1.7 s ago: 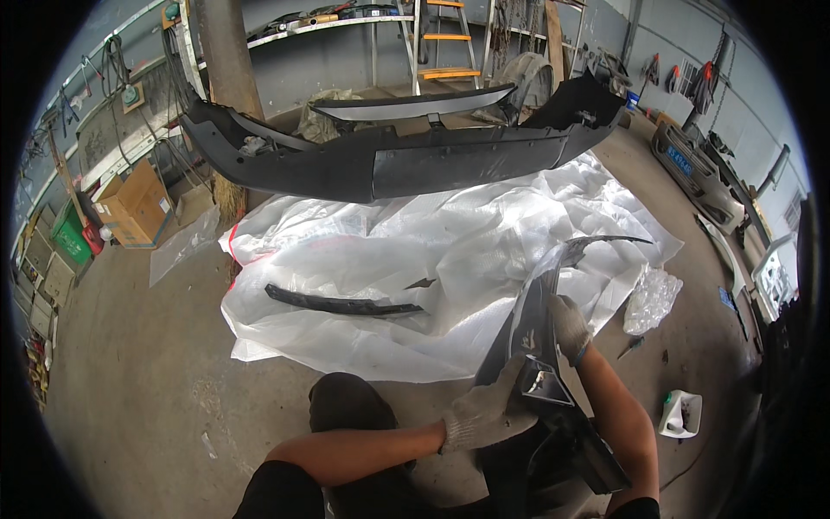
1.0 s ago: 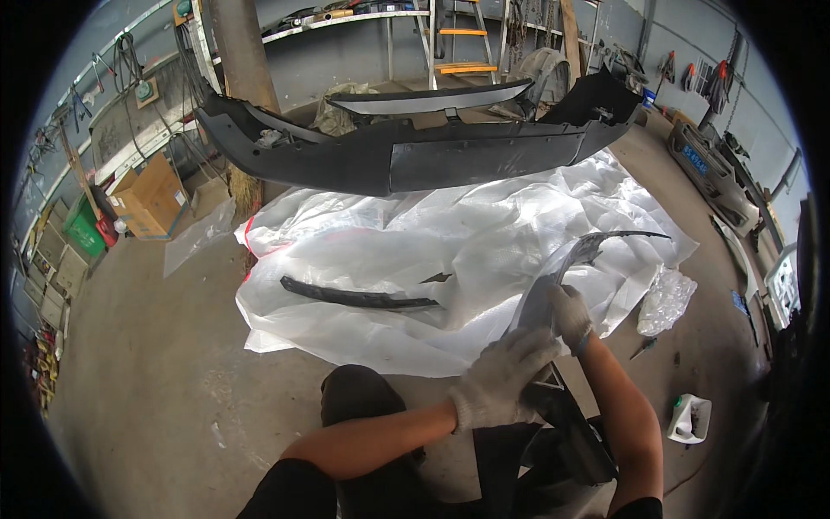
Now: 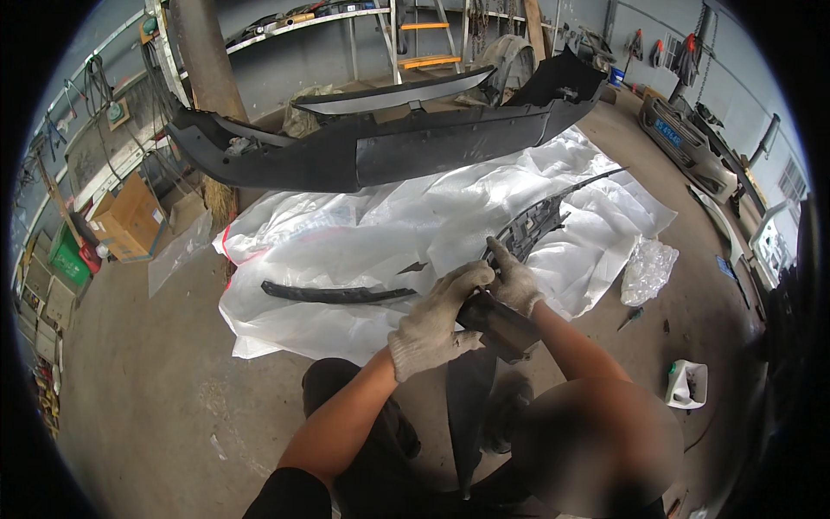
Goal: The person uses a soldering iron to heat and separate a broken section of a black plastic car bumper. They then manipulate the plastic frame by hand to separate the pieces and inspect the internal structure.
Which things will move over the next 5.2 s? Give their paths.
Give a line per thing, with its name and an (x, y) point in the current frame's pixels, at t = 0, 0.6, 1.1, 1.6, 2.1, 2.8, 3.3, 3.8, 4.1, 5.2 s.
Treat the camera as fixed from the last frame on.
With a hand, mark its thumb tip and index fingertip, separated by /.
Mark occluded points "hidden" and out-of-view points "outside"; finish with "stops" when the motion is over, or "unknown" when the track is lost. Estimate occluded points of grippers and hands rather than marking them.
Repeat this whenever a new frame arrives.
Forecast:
black and chrome car grille frame: (499, 253) (516, 249) (514, 251) (501, 245) (479, 261) (490, 255) (492, 278) (489, 283) (500, 275) (516, 282)
left hand: (483, 339)/(488, 275) (474, 340)/(485, 281) (474, 337)/(446, 273) (431, 296)/(426, 262) (417, 302)/(406, 268) (443, 305)/(437, 268) (532, 355)/(527, 321) (539, 391)/(539, 312) (517, 381)/(514, 301) (358, 265)/(364, 266)
right hand: (485, 279)/(493, 237) (475, 281)/(477, 253) (466, 284)/(471, 253) (474, 268)/(472, 233) (502, 293)/(493, 281) (488, 276)/(493, 261) (503, 270)/(499, 273) (511, 303)/(499, 290) (516, 289)/(510, 282) (549, 286)/(533, 278)

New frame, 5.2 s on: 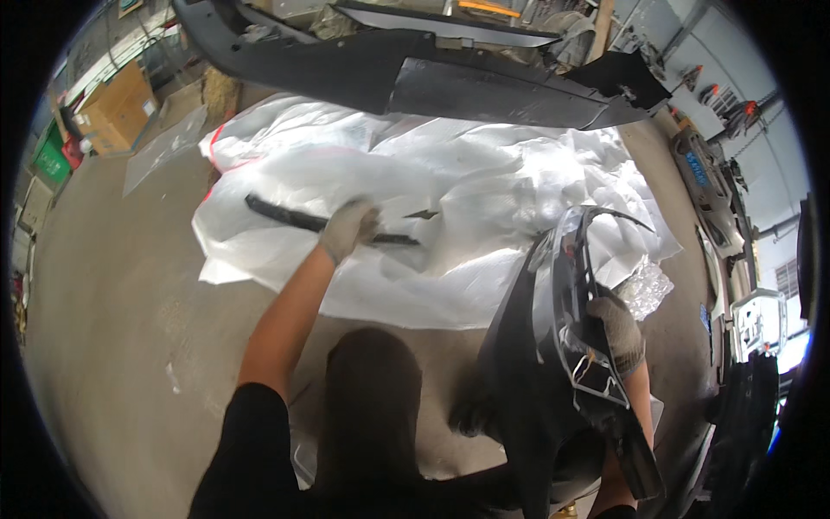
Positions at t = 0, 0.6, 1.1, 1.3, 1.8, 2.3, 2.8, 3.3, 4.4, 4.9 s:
black and chrome car grille frame: (558, 285) (554, 262) (564, 276) (568, 279) (587, 275) (598, 273) (545, 269) (529, 267) stops
long curved black trim strip: (318, 224) (332, 225) (324, 225) (285, 206) (174, 311) (486, 344) (150, 244) (141, 391) (163, 502) (195, 470)
left hand: (374, 204)/(379, 206) (379, 240)/(383, 241) (364, 259)/(361, 243) (352, 241)/(346, 216) (384, 245)/(357, 171) (402, 280)/(420, 222) (362, 310)/(343, 223) (350, 433)/(263, 406) (379, 453)/(383, 372) outside/(429, 368)
right hand: (593, 305)/(575, 287) (595, 297)/(582, 283) (587, 298)/(575, 285) (578, 312)/(580, 301) (563, 288)/(560, 281) (559, 271)/(545, 276) (507, 245)/(497, 242) (495, 255)/(484, 235) (490, 286)/(487, 251) (485, 285)/(484, 247)

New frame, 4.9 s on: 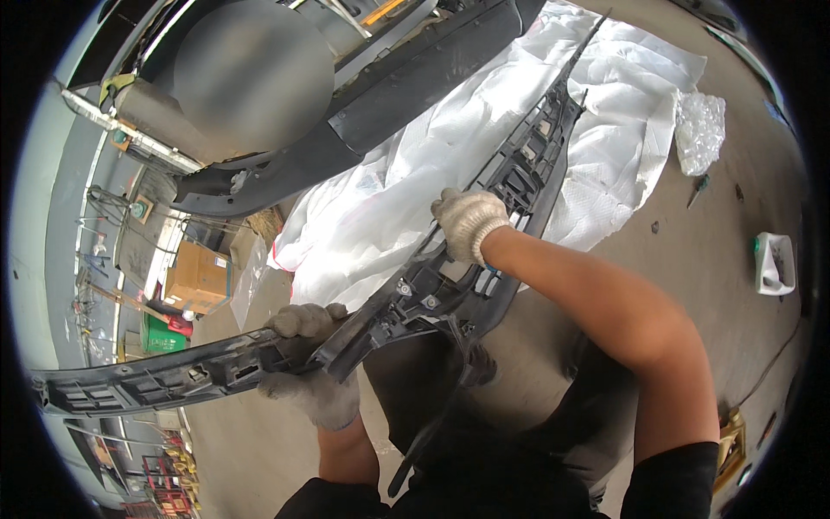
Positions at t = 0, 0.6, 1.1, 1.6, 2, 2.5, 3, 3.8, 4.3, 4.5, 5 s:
long curved black trim strip: (207, 372) (228, 399) (243, 412) (248, 411) (254, 413) (259, 425) (264, 429) (180, 385) (183, 395) (183, 399) (188, 404)
left hand: (263, 399)/(290, 322) (259, 431)/(290, 337) (275, 447)/(303, 343) (258, 452)/(285, 342) (271, 461)/(291, 350) (288, 462)/(300, 349) (281, 477)/(301, 358) (231, 425)/(261, 284) (239, 428)/(250, 286) (245, 435)/(247, 290) (251, 430)/(258, 292)
right hand: (463, 242)/(448, 212) (455, 239)/(445, 214) (454, 240)/(442, 218) (454, 242)/(439, 218) (456, 242)/(439, 217) (457, 245)/(442, 220) (453, 241)/(441, 216) (446, 233)/(437, 210) (449, 239)/(439, 213) stops

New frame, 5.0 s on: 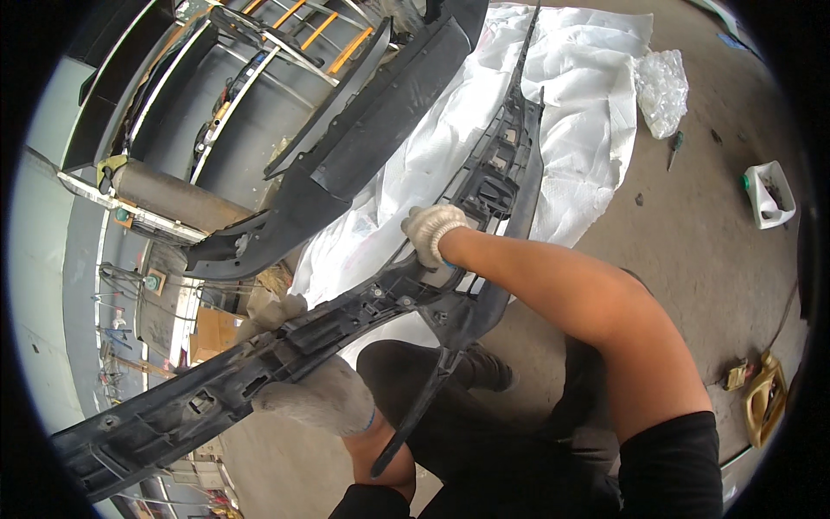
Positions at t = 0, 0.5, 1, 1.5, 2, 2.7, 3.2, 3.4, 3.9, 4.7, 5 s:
left hand: (256, 413)/(260, 313) (263, 406)/(264, 311) (263, 412)/(276, 311) (257, 422)/(279, 319) (274, 401)/(269, 302) (295, 391)/(285, 298) (275, 388)/(268, 310) (277, 378)/(270, 307) (273, 360)/(264, 312) (277, 390)/(271, 312) (269, 394)/(270, 311)

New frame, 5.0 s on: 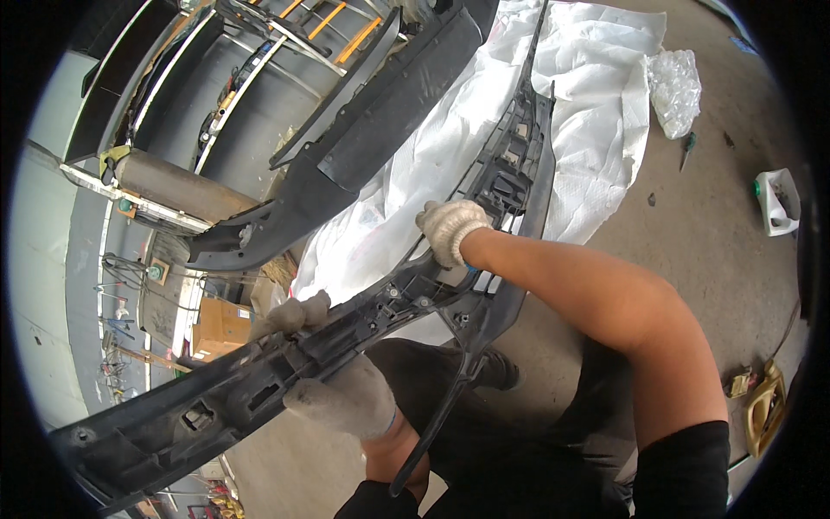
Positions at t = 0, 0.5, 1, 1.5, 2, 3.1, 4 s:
black and chrome car grille frame: (490, 209) (500, 174) (508, 144) (455, 244) (474, 248) (518, 228) (528, 221)
long curved black trim strip: (207, 410) (119, 179) hidden (580, 512) (536, 518) hidden hidden
left hand: (276, 406)/(275, 312) (341, 315)/(305, 266) (518, 324)/(432, 240) (519, 380)/(483, 334) (526, 398)/(510, 366) (527, 426)/(515, 362) (522, 401)/(517, 343)
right hand: (446, 248)/(430, 225) (452, 240)/(436, 211) (490, 226)/(479, 207) (508, 266)/(494, 256) (530, 296)/(506, 265) (522, 449)/(520, 406) (531, 461)/(530, 420)

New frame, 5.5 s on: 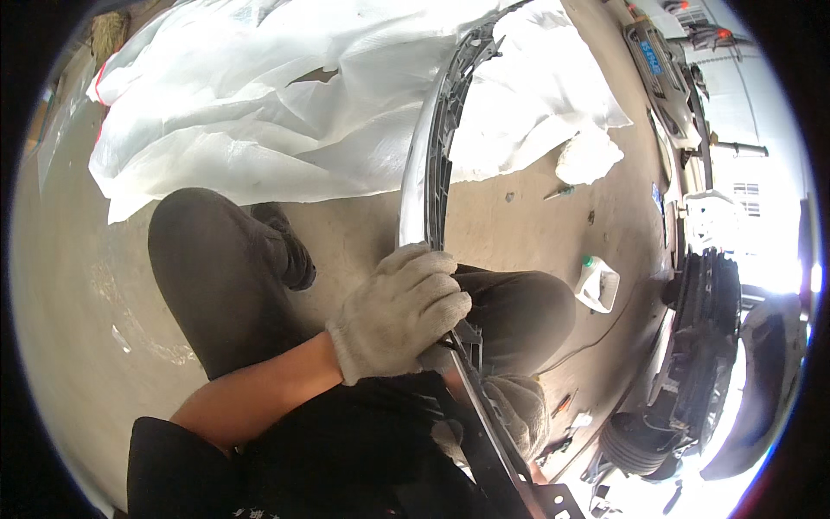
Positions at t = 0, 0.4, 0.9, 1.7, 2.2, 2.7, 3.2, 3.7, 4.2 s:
black and chrome car grille frame: (428, 182) (419, 178) (437, 180) (440, 182) (432, 175) (417, 173) (434, 173) (465, 171) (478, 163)
long curved black trim strip: (506, 474) (512, 468) (503, 474) (500, 475) (506, 471) (507, 463) (489, 471) (446, 478) (439, 463)
left hand: (454, 335)/(465, 302) (454, 336)/(466, 304) (455, 342)/(459, 302) (456, 345)/(456, 305) (434, 306)/(446, 252) (420, 318)/(440, 241) (415, 328)/(435, 273) (391, 339)/(424, 285) (399, 336)/(433, 308)
right hand: (431, 412)/(473, 375) (423, 401)/(465, 360) (431, 400)/(478, 359) (426, 396)/(472, 358) (425, 395)/(469, 354) (419, 396)/(463, 354) (417, 406)/(475, 349) (406, 419)/(459, 365) (436, 398)/(459, 358)

